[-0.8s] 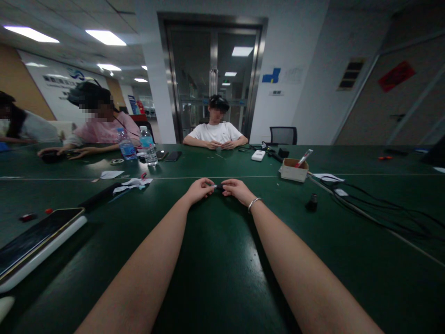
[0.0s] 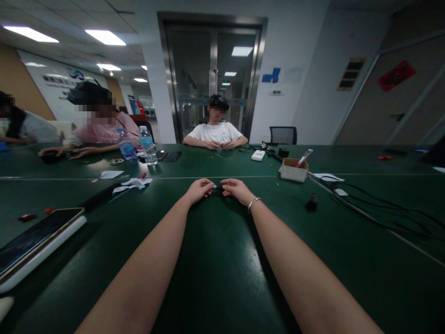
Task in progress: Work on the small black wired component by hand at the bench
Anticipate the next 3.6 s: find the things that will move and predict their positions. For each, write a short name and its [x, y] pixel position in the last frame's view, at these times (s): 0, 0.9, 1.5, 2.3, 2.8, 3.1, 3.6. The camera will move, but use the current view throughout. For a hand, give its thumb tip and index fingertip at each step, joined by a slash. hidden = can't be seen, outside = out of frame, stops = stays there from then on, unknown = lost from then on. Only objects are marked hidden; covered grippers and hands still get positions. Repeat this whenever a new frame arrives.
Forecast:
right hand: [222, 187]/[220, 183] [222, 188]/[220, 184] [220, 189]/[219, 185] [218, 193]/[217, 188] [214, 196]/[219, 192] stops

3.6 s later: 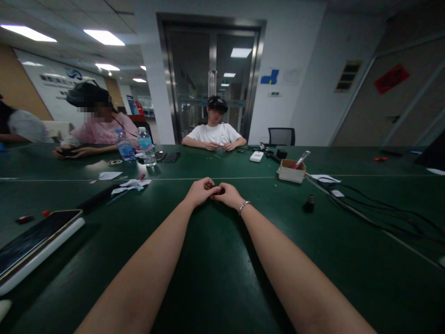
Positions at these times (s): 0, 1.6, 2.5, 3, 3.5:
small black component: [220, 190] hidden hidden [100, 219] [98, 220]
small black component: [309, 204] hidden [226, 189] [221, 192] [221, 193]
left hand: [219, 189]/[214, 188] [117, 201]/[113, 205] [100, 211]/[101, 209] [101, 213]/[102, 212] [214, 190]/[214, 182]

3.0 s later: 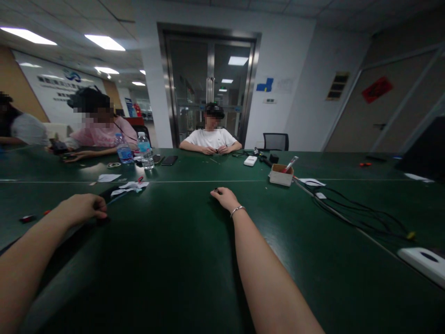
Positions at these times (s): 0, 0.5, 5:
left hand: [102, 213]/[102, 212] [207, 192]/[208, 184] [207, 189]/[208, 190]
right hand: [211, 192]/[213, 195] [210, 201]/[212, 195] [205, 196]/[204, 191]

